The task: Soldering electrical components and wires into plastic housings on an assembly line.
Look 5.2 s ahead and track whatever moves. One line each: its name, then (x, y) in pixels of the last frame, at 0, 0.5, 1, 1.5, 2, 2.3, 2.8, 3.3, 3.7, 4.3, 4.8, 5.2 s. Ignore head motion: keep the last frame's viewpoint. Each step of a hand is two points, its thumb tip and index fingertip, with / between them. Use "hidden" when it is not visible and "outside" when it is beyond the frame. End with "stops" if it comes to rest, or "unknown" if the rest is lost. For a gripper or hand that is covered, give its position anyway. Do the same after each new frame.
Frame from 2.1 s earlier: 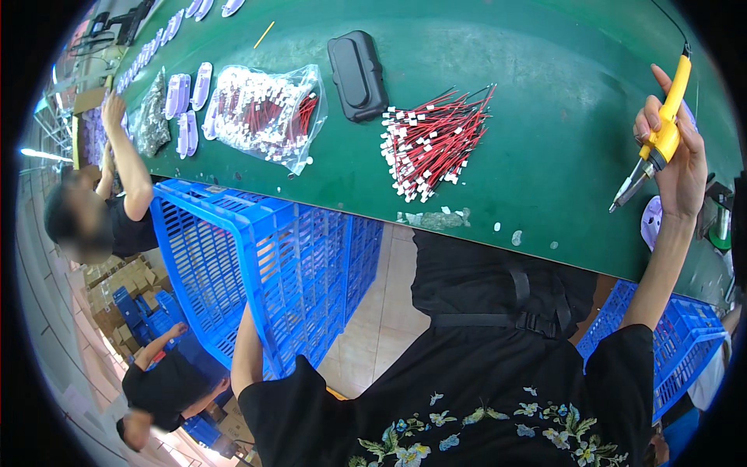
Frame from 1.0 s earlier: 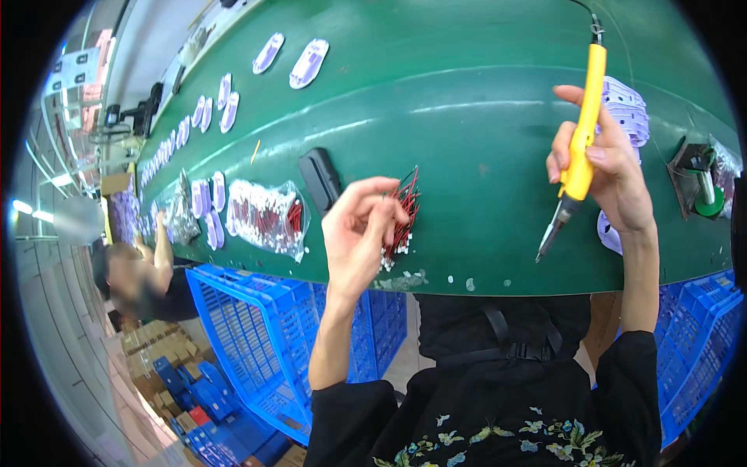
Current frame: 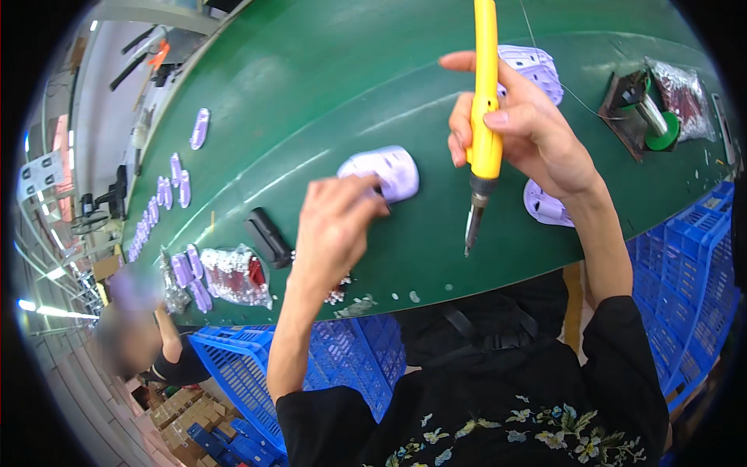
yellow soldering iron: (486, 138) (487, 139) (485, 143) (480, 148) (478, 148) (445, 156) (397, 174) (391, 182) (389, 183) (389, 184) (396, 174) (417, 159)
lavender plastic housing: (381, 175) (417, 225) (420, 232) (427, 246) stops
red and black wire with white connector: hidden hidden hidden hidden hidden (387, 265) (387, 261) (388, 259) (388, 259) (388, 258) (388, 259) (380, 293)
left hand: (367, 209)/(370, 202) (398, 261)/(395, 259) (419, 258)/(416, 256) (444, 279)/(441, 274) (391, 281)/(391, 280) (378, 267)/(378, 260) (393, 261)/(394, 256) stops
right hand: (481, 114)/(442, 71) (493, 120)/(436, 67) (481, 118)/(436, 66) (479, 125)/(436, 75) (474, 128)/(436, 77) (435, 134)/(413, 90) (376, 153)/(367, 114) (367, 171)/(362, 125) (365, 171)/(362, 127) (367, 170)/(362, 126) (375, 155)/(370, 113) (400, 136)/(387, 89)

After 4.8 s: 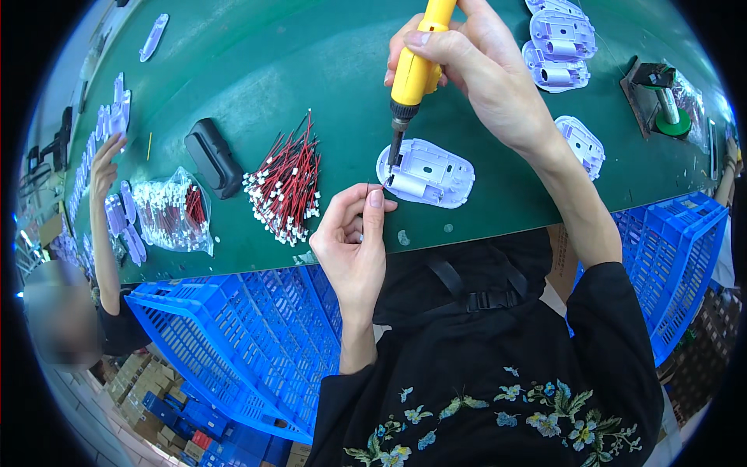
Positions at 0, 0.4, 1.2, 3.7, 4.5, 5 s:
yellow soldering iron: (416, 70) (455, 52) (471, 90) (473, 84) (476, 84) (485, 79)
red and black wire with white connector: (368, 190) (356, 233) (380, 200) (402, 196) (402, 196) (397, 191)
left hand: (376, 193)/(374, 187) (372, 196)/(370, 188) (410, 213)/(408, 212) (435, 215)/(430, 212) (432, 214)/(429, 211) (429, 213)/(424, 209)
right hand: (401, 35)/outside (453, 13)/outside (465, 54)/(431, 2) (461, 59)/(433, 10) (465, 57)/(435, 9) (474, 48)/outside

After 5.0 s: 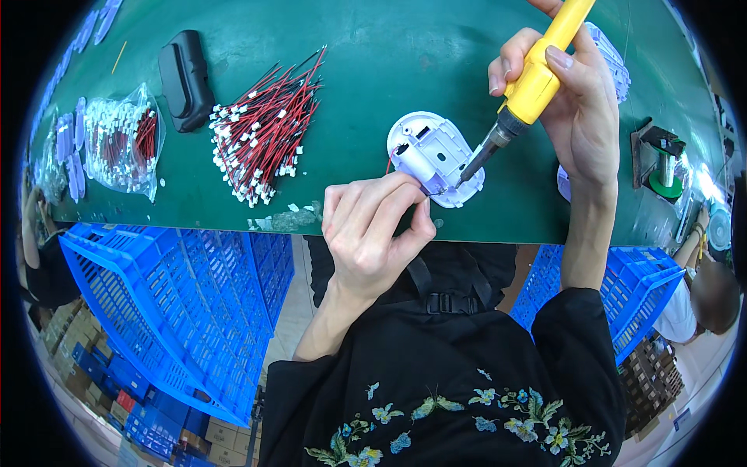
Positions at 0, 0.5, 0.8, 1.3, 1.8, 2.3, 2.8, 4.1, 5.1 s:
yellow soldering iron: (538, 84) (549, 84) (559, 81) (594, 80) (634, 89) (604, 83) (597, 83) (608, 84) (592, 92)
lavender plastic housing: (435, 159) (441, 162) (440, 164) (454, 157) (225, 179) hidden hidden hidden hidden
left hand: (416, 201)/(416, 196) (404, 200)/(408, 194) (403, 200)/(407, 194) (370, 188)/(415, 161) (199, 229)/(181, 210) (159, 285)/(156, 278) (111, 267)/(109, 263) (388, 194)/(419, 155) (267, 146)/(256, 140)
right hand: (550, 52)/outside (564, 48)/outside (581, 47)/outside (624, 54)/outside (664, 71)/(611, 5) (631, 53)/(580, 2) (626, 56)/(576, 2) (646, 64)/outside (630, 63)/outside

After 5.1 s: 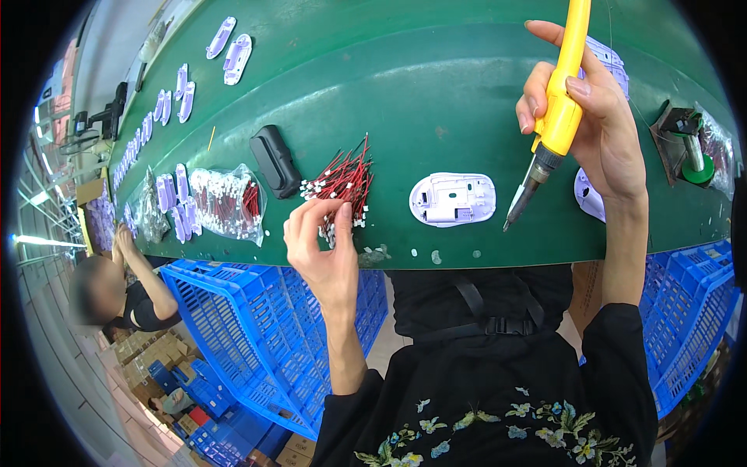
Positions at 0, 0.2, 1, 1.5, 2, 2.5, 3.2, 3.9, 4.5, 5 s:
yellow soldering iron: (560, 117) (558, 120) (541, 101) (473, 105) (460, 123) (458, 128) (458, 127) (499, 108) (496, 118) (503, 118)
red and black wire with white connector: hidden (330, 205) (416, 228) (402, 247) (408, 254) (409, 256) (407, 256) (410, 242) (409, 239) (416, 228)
left hand: (345, 207)/(336, 203) (321, 206)/(315, 203) (421, 231)/(422, 215) (418, 230)/(416, 223) (422, 227)/(424, 223) (423, 227)/(427, 227) (422, 228)/(425, 226) (426, 233)/(415, 218) (405, 260)/(378, 247) (423, 242)/(418, 234)
right hand: (571, 78)/(517, 29) (571, 83)/(515, 31) (550, 62)/(506, 15) (464, 73)/(448, 31) (443, 99)/(441, 52) (444, 105)/(438, 54) (445, 104)/(440, 54) (487, 97)/(475, 29) (495, 100)/(479, 29) (502, 98)/(485, 27)

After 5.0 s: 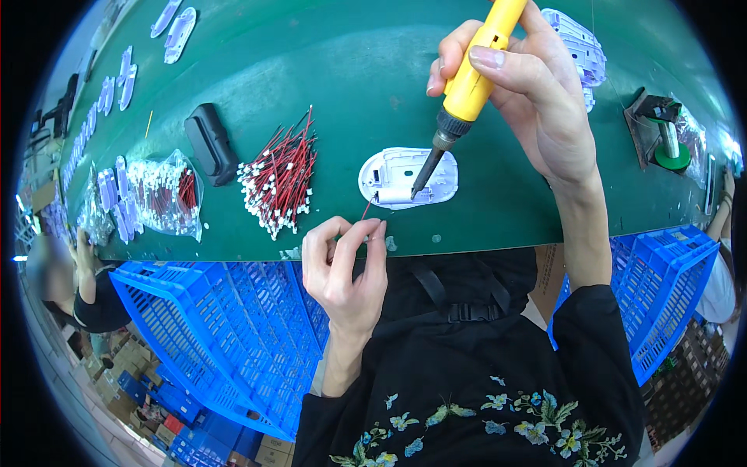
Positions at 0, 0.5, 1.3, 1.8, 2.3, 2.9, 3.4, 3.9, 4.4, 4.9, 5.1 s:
yellow soldering iron: (473, 84) (487, 93) (496, 78) (491, 80) (492, 83) (509, 70) (513, 67) (557, 52) (569, 60) (559, 62) (553, 65)
lavender plastic housing: (409, 177) (409, 177) (409, 177) (409, 177) (409, 177) (409, 177) (409, 177) (408, 179) (171, 311) hidden hidden
red and black wire with white connector: (366, 211) (375, 208) (431, 225) (432, 225) (432, 225) (432, 226) (412, 236) hidden hidden hidden hidden
left hand: (375, 227)/(370, 219) (414, 217)/(415, 215) (430, 212)/(429, 211) (431, 210)/(429, 211) (430, 211)/(429, 210) (429, 210)/(429, 209) (425, 220)/(414, 206) (385, 222)/(393, 189) (174, 320)/(169, 314) (222, 300)/(223, 297) (164, 302)/(164, 303)
right hand: (476, 58)/outside (489, 62)/(455, 4) (492, 60)/(463, 4) (486, 64)/(460, 7) (486, 57)/(459, 9) (506, 46)/outside (518, 40)/outside (570, 30)/outside (582, 30)/outside (568, 34)/outside (563, 35)/outside

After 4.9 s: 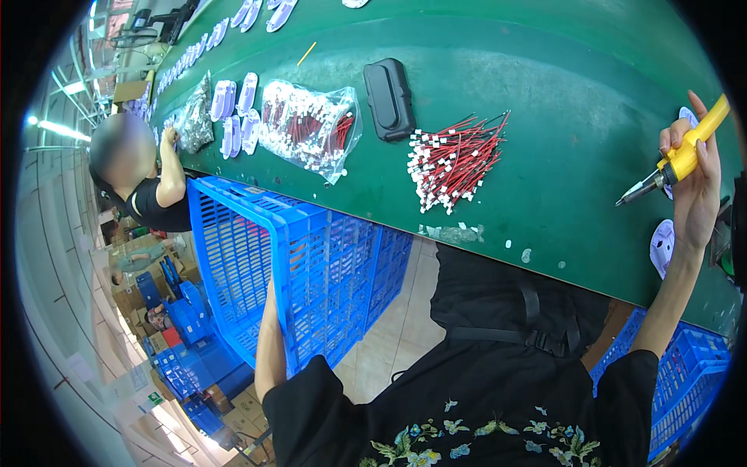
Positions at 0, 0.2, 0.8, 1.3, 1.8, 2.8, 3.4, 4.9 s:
yellow soldering iron: (684, 158) (681, 158) (671, 156) (692, 163) (686, 158) (646, 163) (624, 135) (613, 140)
lavender plastic housing: (250, 132) (250, 132) (249, 133) (512, 195) (554, 205) (567, 194) stops
red and black wire with white connector: hidden hidden hidden hidden hidden (494, 236) (531, 216) (514, 235)
left hand: (297, 248)/(298, 246) (237, 228)/(236, 229) (247, 131)/(236, 132) (494, 193)/(472, 198) (518, 217)/(541, 196) (514, 225)/(512, 225) (528, 223)/(523, 217) (530, 219)/(529, 214)
right hand: (697, 140)/(680, 94) (694, 140)/(676, 93) (683, 145)/(666, 93) (710, 148)/(691, 92) (701, 144)/(691, 95) (665, 142)/(643, 82) (628, 111)/(614, 66) (614, 127)/(611, 69)

